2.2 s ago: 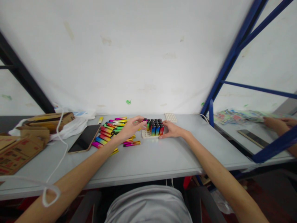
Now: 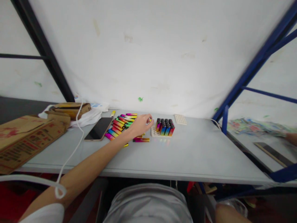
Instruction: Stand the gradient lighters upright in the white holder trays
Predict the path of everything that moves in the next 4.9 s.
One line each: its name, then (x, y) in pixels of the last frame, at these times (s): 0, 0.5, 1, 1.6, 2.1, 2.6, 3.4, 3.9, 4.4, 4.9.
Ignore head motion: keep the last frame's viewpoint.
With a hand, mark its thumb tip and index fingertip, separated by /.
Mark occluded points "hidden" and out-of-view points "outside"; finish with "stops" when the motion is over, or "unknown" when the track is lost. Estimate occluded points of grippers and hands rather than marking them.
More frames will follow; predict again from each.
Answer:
silver-gold gradient lighter: (113, 114) (113, 114) (113, 114) (113, 110) (114, 108) (143, 113) (144, 117) (145, 121) (145, 120) (149, 120)
left hand: (153, 121)/(152, 122) (147, 116)/(144, 120) (145, 113)/(138, 121) (118, 108)/(116, 110) (115, 110)/(115, 108) (145, 114)/(143, 112) (149, 114)/(143, 122) (146, 116)/(145, 123) (147, 118)/(145, 123) (154, 116)/(153, 118)

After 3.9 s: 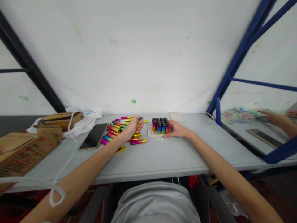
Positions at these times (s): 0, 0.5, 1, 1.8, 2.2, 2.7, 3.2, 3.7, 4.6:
silver-gold gradient lighter: (140, 122) (140, 122) (144, 120) (153, 128) stops
left hand: (141, 117)/(140, 124) (142, 119)/(141, 124) (148, 116)/(148, 118) (155, 128)/(156, 126) (156, 128)/(154, 129) (140, 117)/(140, 119) (137, 120)/(135, 123) (137, 121)/(138, 122) (143, 116)/(143, 123)

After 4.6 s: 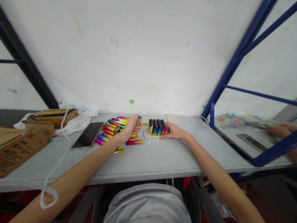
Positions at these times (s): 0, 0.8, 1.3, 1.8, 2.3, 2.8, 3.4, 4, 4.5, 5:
silver-gold gradient lighter: (139, 122) (140, 125) (148, 126) (151, 129) stops
gold gradient lighter: hidden hidden hidden hidden hidden (128, 118) (125, 120) (131, 113) (138, 118) (138, 122)
left hand: (141, 117)/(140, 124) (141, 120)/(140, 127) (151, 122)/(150, 122) (152, 132)/(153, 130) (154, 132)/(150, 129) (131, 119)/(132, 120) (126, 120)/(127, 120) (133, 110)/(130, 104) (142, 114)/(140, 114) (140, 116)/(137, 125)

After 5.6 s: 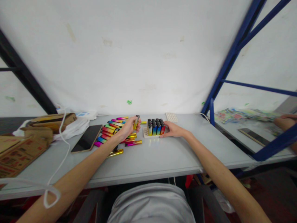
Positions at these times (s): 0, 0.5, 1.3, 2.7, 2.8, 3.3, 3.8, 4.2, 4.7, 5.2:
gold gradient lighter: (136, 122) (144, 124) stops
blue-gold gradient lighter: hidden hidden hidden (132, 117) (132, 116) (134, 122) (133, 123) (135, 123) (137, 123) (145, 126)
left hand: (140, 118)/(140, 123) (147, 124)/(148, 122) (144, 126)/(145, 123) (136, 117)/(133, 117) (137, 117)/(134, 117) (140, 121)/(138, 122) (136, 117)/(135, 125) (137, 119)/(136, 124) (141, 119)/(140, 121) (145, 126)/(146, 124)

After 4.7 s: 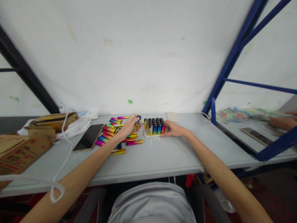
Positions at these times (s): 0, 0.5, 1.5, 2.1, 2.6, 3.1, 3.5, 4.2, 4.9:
blue-gold gradient lighter: (137, 122) (146, 125) stops
green-gold gradient lighter: (140, 122) (140, 122) (140, 122) (139, 120) (133, 118) (134, 119) (135, 122) (135, 122) (139, 120)
left hand: (142, 118)/(140, 120) (146, 125)/(147, 123) (136, 121)/(136, 118) (138, 121)/(138, 118) (138, 113)/(137, 108) (141, 115)/(139, 117) (137, 116)/(136, 125) (137, 119)/(135, 125) (143, 117)/(142, 121)

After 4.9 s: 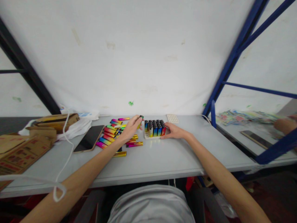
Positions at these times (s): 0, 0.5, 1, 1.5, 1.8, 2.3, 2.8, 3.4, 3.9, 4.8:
green-gold gradient lighter: (140, 122) (146, 128) stops
gold gradient lighter: hidden hidden hidden hidden hidden (118, 126) (128, 115) (134, 122) (136, 125) (138, 124)
left hand: (143, 119)/(142, 122) (147, 127)/(147, 128) (147, 128)/(147, 129) (148, 129)/(145, 130) (145, 126)/(141, 128) (122, 127)/(119, 128) (128, 116)/(125, 114) (136, 115)/(137, 123) (140, 119)/(137, 127) (143, 122)/(138, 129)

